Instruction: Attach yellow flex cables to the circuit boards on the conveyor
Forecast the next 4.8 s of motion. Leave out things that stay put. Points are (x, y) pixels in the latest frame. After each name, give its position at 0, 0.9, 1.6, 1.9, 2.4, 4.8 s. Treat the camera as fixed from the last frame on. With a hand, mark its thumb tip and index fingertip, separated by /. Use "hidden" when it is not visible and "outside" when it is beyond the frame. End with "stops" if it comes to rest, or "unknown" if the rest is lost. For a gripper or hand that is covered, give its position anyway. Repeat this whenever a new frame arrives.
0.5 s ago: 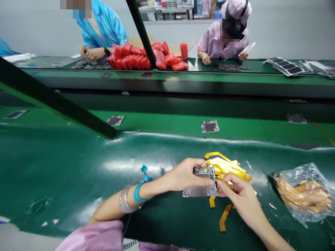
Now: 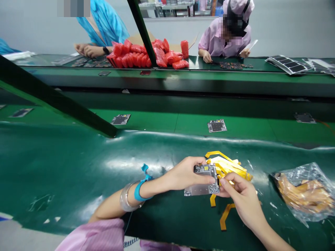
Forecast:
circuit board: (203, 181) (204, 180) (203, 182) (204, 182) (205, 182) (204, 124)
circuit board: (120, 120) (120, 120) (120, 120) (120, 120) (120, 120) (172, 124)
yellow flex cable: (232, 201) (233, 201) (233, 206) (235, 213) (233, 215) (216, 139)
left hand: (217, 181)/(208, 176) (215, 181)/(205, 176) (216, 182)/(207, 178) (216, 184)/(207, 180) (211, 185)/(203, 181) (174, 126)/(176, 115)
right hand: (220, 179)/(223, 188) (220, 180)/(221, 188) (219, 181)/(220, 189) (219, 183)/(217, 190) (212, 186)/(211, 194) (230, 193)/(226, 181)

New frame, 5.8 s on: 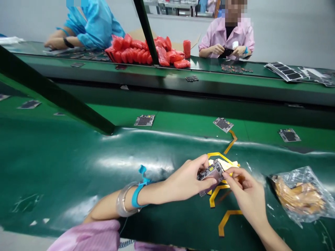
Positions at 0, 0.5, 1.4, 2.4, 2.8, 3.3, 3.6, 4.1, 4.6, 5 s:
circuit board: (211, 176) (210, 176) (198, 180) (199, 183) (199, 182) (214, 128) (221, 120) stops
circuit board: (144, 121) (144, 121) (144, 121) (144, 121) (144, 121) (144, 121) (192, 123) (216, 182) (197, 163) (194, 165)
yellow flex cable: hidden hidden (223, 203) (223, 207) (222, 207) (233, 154) (231, 131) (243, 135) stops
left hand: (215, 181)/(203, 174) (212, 183)/(206, 173) (212, 189)/(206, 186) (214, 194)/(204, 190) (214, 191)/(201, 185) (189, 128)/(189, 115) (191, 128)/(189, 122) (216, 177)/(203, 175) (203, 159)/(195, 155) (206, 168)/(197, 164)
right hand: (224, 174)/(226, 176) (223, 183)/(223, 178) (216, 190)/(218, 198) (213, 195)/(218, 203) (213, 192)/(213, 197) (224, 129)/(222, 134) (224, 126)/(226, 123) (218, 169)/(219, 171) (213, 178)/(209, 175) (215, 172)/(213, 175)

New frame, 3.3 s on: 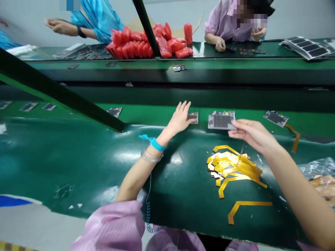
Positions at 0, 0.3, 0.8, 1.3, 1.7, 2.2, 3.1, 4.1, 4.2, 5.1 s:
circuit board: (221, 121) (287, 117) stops
circuit board: (192, 119) (196, 117) (217, 171) (199, 157) (200, 162) (207, 176) (208, 185) (206, 135) (210, 112) (232, 114)
circuit board: (115, 112) (115, 112) (115, 112) (115, 112) (115, 112) (115, 112) (115, 112) (115, 112) (158, 114) (206, 150)
yellow flex cable: (242, 147) (239, 123) (254, 127) stops
yellow flex cable: hidden hidden hidden hidden (233, 181) (227, 189) (234, 198) (228, 156) (231, 129) (249, 126)
left hand: (195, 122)/(194, 109) (197, 122)/(194, 116) (224, 171)/(211, 169) (210, 153)/(202, 149) (214, 162)/(205, 158) (219, 184)/(215, 175) (215, 191)/(214, 187) (178, 122)/(179, 118) (165, 119)/(163, 106) (211, 146)/(203, 144)
right hand: (232, 121)/(230, 126) (232, 118)/(235, 114) (226, 163)/(227, 165) (222, 171)/(218, 168) (224, 165)/(221, 168) (219, 180)/(223, 185) (217, 197)/(224, 199) (218, 133)/(217, 137) (224, 110)/(222, 114) (220, 168)/(221, 174)

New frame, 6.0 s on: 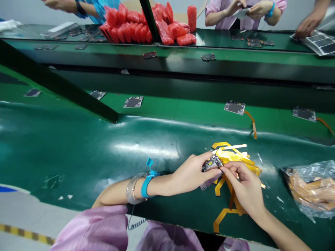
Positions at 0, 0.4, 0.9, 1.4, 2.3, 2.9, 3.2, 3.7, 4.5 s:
circuit board: (211, 171) (214, 169) (208, 175) (207, 179) (205, 130) (214, 104) stops
circuit board: (133, 102) (133, 102) (133, 102) (133, 102) (133, 102) (173, 103) (217, 176) (221, 180) (212, 176)
yellow flex cable: (234, 188) (238, 190) (240, 199) (241, 199) (241, 149) (318, 127) stops
left hand: (220, 171)/(213, 170) (223, 168)/(217, 165) (219, 175)/(214, 174) (218, 181)/(212, 181) (179, 115)/(179, 105) (184, 109)/(179, 107) (223, 168)/(211, 161) (225, 173)/(215, 166) (226, 170)/(212, 164)
right hand: (224, 168)/(225, 169) (231, 170)/(230, 174) (224, 173)/(227, 176) (222, 180)/(223, 183) (218, 128)/(218, 128) (227, 133)/(226, 129) (226, 160)/(226, 159) (232, 175)/(230, 176) (237, 188)/(236, 191)

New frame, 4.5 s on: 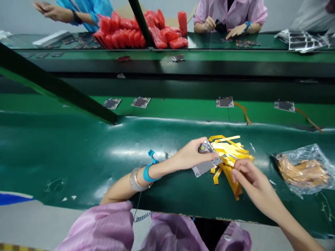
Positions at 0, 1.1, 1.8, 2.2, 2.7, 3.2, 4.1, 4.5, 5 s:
circuit board: (206, 158) (207, 168) (202, 166) (200, 140) (213, 98) stops
circuit board: (141, 102) (141, 102) (141, 102) (141, 102) (169, 102) (211, 149) (196, 134) (198, 142) (204, 156)
yellow flex cable: (233, 178) (232, 184) (234, 186) (233, 156) (279, 108) stops
yellow flex cable: hidden hidden hidden hidden hidden hidden (228, 172) (224, 166) (228, 175)
left hand: (220, 156)/(208, 153) (216, 172)/(211, 167) (216, 165)/(206, 165) (192, 119)/(192, 121) (175, 108)/(174, 99) (217, 153)/(205, 153) (209, 132)/(199, 133) (214, 143)/(204, 144) (213, 163)/(210, 160)
right hand: (232, 172)/(231, 175) (220, 172)/(224, 176) (217, 167)/(216, 170) (211, 137)/(211, 138) (229, 110)/(230, 109) (222, 147)/(223, 147) (215, 156)/(215, 157) (222, 148)/(220, 150) (218, 161)/(222, 166)

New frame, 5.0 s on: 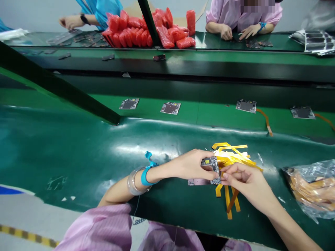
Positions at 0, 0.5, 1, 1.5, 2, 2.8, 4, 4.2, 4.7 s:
circuit board: (207, 172) (207, 177) (203, 174) (223, 101) (253, 104) stops
circuit board: (171, 108) (171, 108) (171, 108) (192, 109) (216, 129) (211, 172) (204, 174) stops
yellow flex cable: (234, 195) (236, 201) (233, 203) (244, 125) (270, 120) stops
left hand: (217, 176)/(213, 172) (217, 184)/(208, 178) (223, 175)/(207, 173) (192, 114)/(197, 100) (217, 130)/(210, 130) (219, 163)/(213, 161) (213, 176)/(205, 170) (213, 176)/(204, 170) (213, 178)/(207, 174)
right hand: (223, 175)/(226, 179) (219, 186)/(223, 188) (218, 176)/(215, 179) (238, 105)/(235, 110) (230, 139)/(229, 136) (229, 169)/(227, 169) (220, 173)/(222, 176) (220, 173)/(223, 176) (217, 178)/(220, 179)

